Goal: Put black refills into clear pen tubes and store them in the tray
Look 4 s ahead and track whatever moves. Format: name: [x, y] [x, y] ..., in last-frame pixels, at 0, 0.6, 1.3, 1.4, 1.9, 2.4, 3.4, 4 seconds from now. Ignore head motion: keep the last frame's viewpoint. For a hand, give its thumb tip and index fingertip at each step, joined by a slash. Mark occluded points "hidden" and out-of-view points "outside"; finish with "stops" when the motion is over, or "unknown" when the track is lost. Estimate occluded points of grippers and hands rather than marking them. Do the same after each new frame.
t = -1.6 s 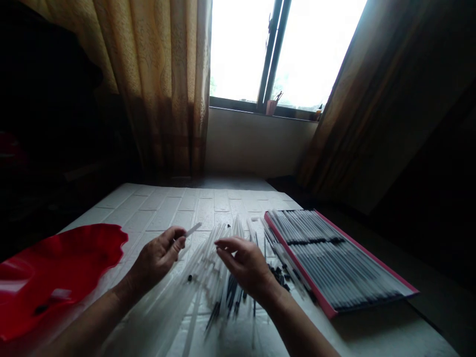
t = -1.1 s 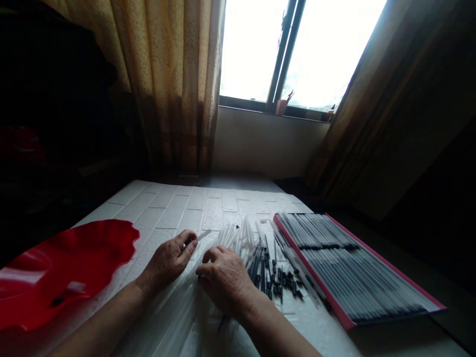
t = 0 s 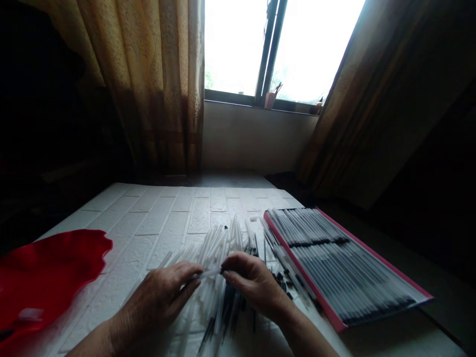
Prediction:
clear pen tube with refill: [202, 275] [203, 275] [204, 283] [205, 285] [202, 280] [204, 284] [189, 265] [162, 238]
small black end plug: [221, 271] [220, 271] [219, 273] [219, 274] [218, 275] [214, 268] [206, 255] [177, 223]
left hand: [196, 283]/[204, 274] [196, 282]/[208, 277] [199, 288]/[208, 283] [200, 288]/[209, 283] [196, 283]/[206, 281] [199, 287]/[209, 283] [186, 269]/[194, 263] [165, 244]/[166, 247]
right hand: [224, 275]/[222, 273] [224, 274]/[220, 273] [222, 272]/[232, 294] [222, 272]/[234, 295] [224, 278]/[222, 281] [223, 274]/[236, 296] [277, 276]/[273, 275] [258, 252]/[252, 253]

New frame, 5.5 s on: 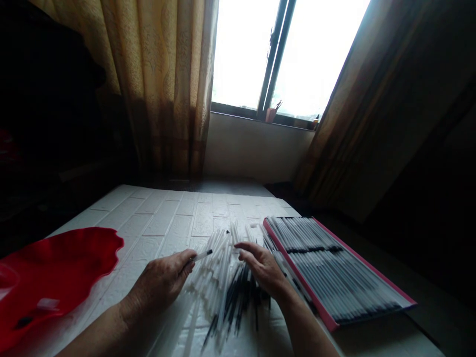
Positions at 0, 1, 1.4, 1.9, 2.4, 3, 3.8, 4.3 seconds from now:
clear pen tube with refill: [193, 259] [200, 265] [180, 249] [188, 253] [191, 253] [193, 256] [192, 257] [204, 248]
small black end plug: [209, 252] [216, 259] [168, 223] [161, 237] [165, 237] [172, 238] [174, 237] hidden
left hand: [190, 265]/[196, 260] [197, 273]/[203, 271] [183, 238]/[183, 243] [181, 245]/[182, 245] [186, 247]/[184, 247] [197, 248]/[190, 249] [199, 249]/[191, 250] [186, 235]/[186, 232]
right hand: [240, 252]/[233, 250] [235, 247]/[231, 254] [230, 259]/[228, 254] [216, 271]/[218, 267] [214, 276]/[210, 267] [211, 272]/[206, 286] [208, 274]/[206, 291] [221, 264]/[213, 267]

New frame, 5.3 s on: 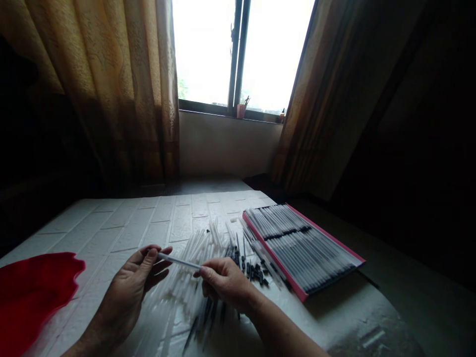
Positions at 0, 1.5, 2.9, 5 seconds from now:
clear pen tube with refill: [181, 262] hidden [340, 253] hidden
left hand: [163, 249]/[157, 250] [179, 260]/[190, 268] [193, 276]/[194, 280] unknown

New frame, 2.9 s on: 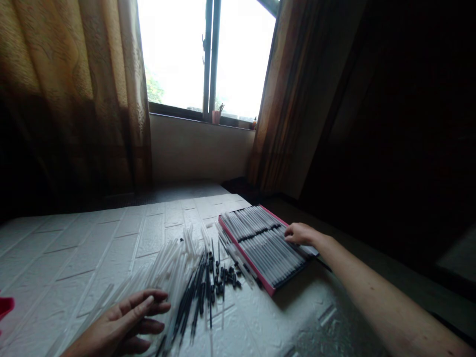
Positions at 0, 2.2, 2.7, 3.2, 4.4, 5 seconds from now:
right hand: [282, 238]/[284, 238] [275, 236]/[274, 232] [276, 235]/[277, 231] [275, 227]/[275, 230] [276, 231]/[278, 237] [176, 266]/[185, 273]

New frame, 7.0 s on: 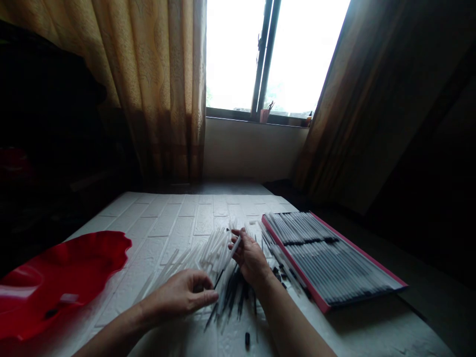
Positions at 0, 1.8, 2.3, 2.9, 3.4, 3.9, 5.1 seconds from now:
clear pen with black tip: [230, 256] [62, 285] [76, 288] stops
left hand: [220, 294]/[209, 302] [60, 300]/[23, 317] [85, 254]/[65, 276] [170, 277]/[170, 267] [222, 276]/[223, 262] [222, 283]/[225, 265] [214, 296]/[220, 300]
right hand: [240, 225]/[233, 232] [257, 340]/[245, 342] [181, 308]/[182, 315] [234, 245]/[229, 248] [240, 254]/[233, 255] [221, 280]/[219, 281] [263, 241]/[259, 239]

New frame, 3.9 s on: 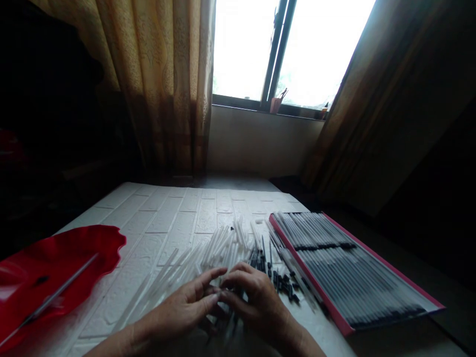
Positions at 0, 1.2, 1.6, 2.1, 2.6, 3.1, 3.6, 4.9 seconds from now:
clear pen tube: hidden hidden hidden hidden [246, 258] [228, 276] [228, 278] [219, 274]
left hand: [226, 297]/[229, 271] [216, 307]/[222, 311] [215, 304]/[222, 308] [215, 304]/[220, 312] [216, 301]/[219, 277] [212, 291]/[223, 280] [212, 292]/[220, 280] [209, 286]/[215, 272]
right hand: [225, 291]/[222, 290] [273, 245]/[268, 242] [250, 255]/[240, 251] [233, 270]/[229, 273] [249, 254]/[250, 258] [235, 284]/[231, 284] [236, 292]/[238, 298] [263, 261]/[260, 251]

